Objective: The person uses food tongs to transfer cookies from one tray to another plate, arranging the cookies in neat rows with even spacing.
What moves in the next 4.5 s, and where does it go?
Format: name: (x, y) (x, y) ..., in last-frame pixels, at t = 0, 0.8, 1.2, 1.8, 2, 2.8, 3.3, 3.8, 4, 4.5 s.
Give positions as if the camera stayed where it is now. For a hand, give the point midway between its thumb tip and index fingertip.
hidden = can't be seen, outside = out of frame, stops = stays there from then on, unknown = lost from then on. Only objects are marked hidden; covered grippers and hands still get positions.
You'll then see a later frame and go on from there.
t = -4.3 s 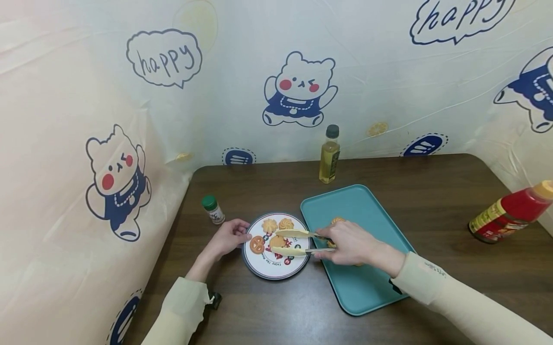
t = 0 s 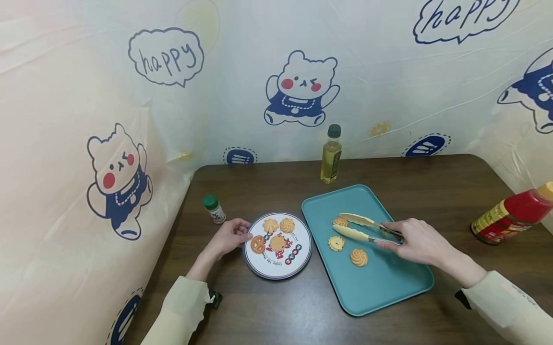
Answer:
metal tongs with yellow tips: (376, 233) (368, 228) (357, 227) (340, 235) (337, 237) (331, 240) stops
golden ridged cookie: (340, 222) (331, 219) (320, 220) (305, 230) (301, 235) (298, 239) stops
right hand: (373, 234) (364, 229) (353, 229) (336, 236) (332, 238) (327, 241) stops

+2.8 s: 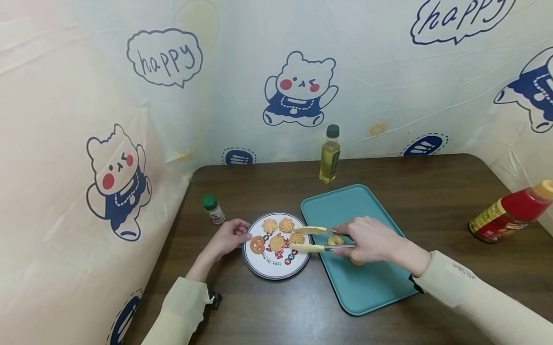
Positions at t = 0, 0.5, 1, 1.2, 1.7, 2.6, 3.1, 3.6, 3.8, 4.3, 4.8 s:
metal tongs with yellow tips: (330, 240) (329, 240) (329, 240) (330, 241) (331, 240) (357, 237) (371, 245) (374, 249) stops
right hand: (326, 241) (324, 241) (325, 242) (325, 242) (327, 240) (353, 239) (366, 246) (370, 250) stops

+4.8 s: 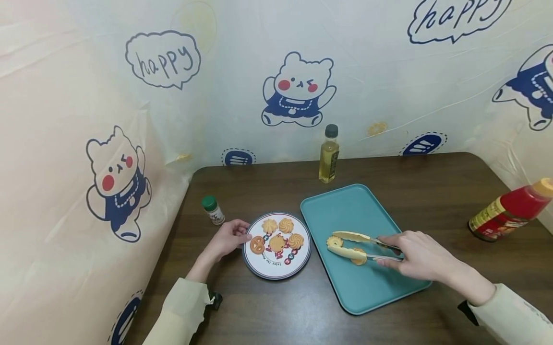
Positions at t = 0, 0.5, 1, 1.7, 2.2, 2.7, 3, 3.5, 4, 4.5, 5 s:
metal tongs with yellow tips: (373, 249) (370, 245) (353, 239) (326, 244) (309, 252) (303, 257) (302, 259) (301, 259) (301, 259) (303, 255) (317, 241)
pale yellow flower cookie: (334, 242) (330, 239) (314, 236) (287, 243) (274, 254) (269, 259) stops
right hand: (370, 251) (366, 248) (350, 242) (322, 245) (305, 253) (299, 259) (298, 261) (296, 261) (296, 260) (299, 256) (315, 243)

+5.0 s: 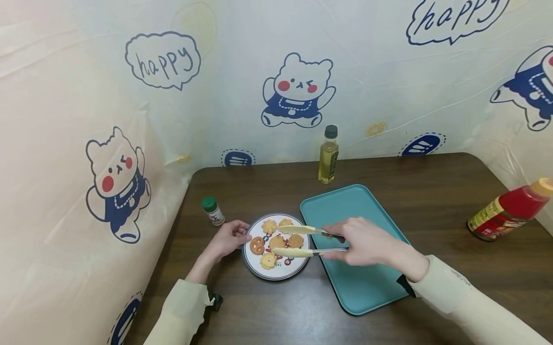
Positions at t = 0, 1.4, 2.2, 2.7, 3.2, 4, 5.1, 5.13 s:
metal tongs with yellow tips: (317, 241) (391, 253) (402, 262) (402, 263) (402, 260) (386, 250) (335, 251) (334, 251)
golden swirl cookie: (358, 256) (358, 256) (358, 256) (358, 254) (357, 252) (340, 242) (295, 252) (293, 252)
right hand: (315, 244) (387, 256) (400, 266) (401, 266) (400, 264) (382, 253) (330, 253) (329, 253)

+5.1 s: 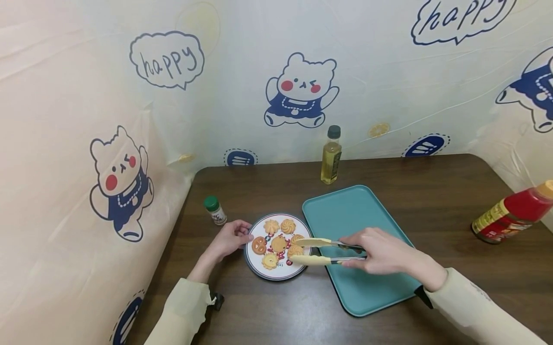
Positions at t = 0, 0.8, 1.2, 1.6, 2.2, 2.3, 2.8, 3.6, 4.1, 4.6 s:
metal tongs with yellow tips: (336, 252) (328, 255) (328, 255) (328, 255) (328, 255) (329, 253) (338, 236) (388, 202) (428, 198) hidden
right hand: (331, 254) (322, 257) (322, 257) (322, 257) (322, 255) (323, 254) (333, 238) (383, 203) (420, 202) unknown

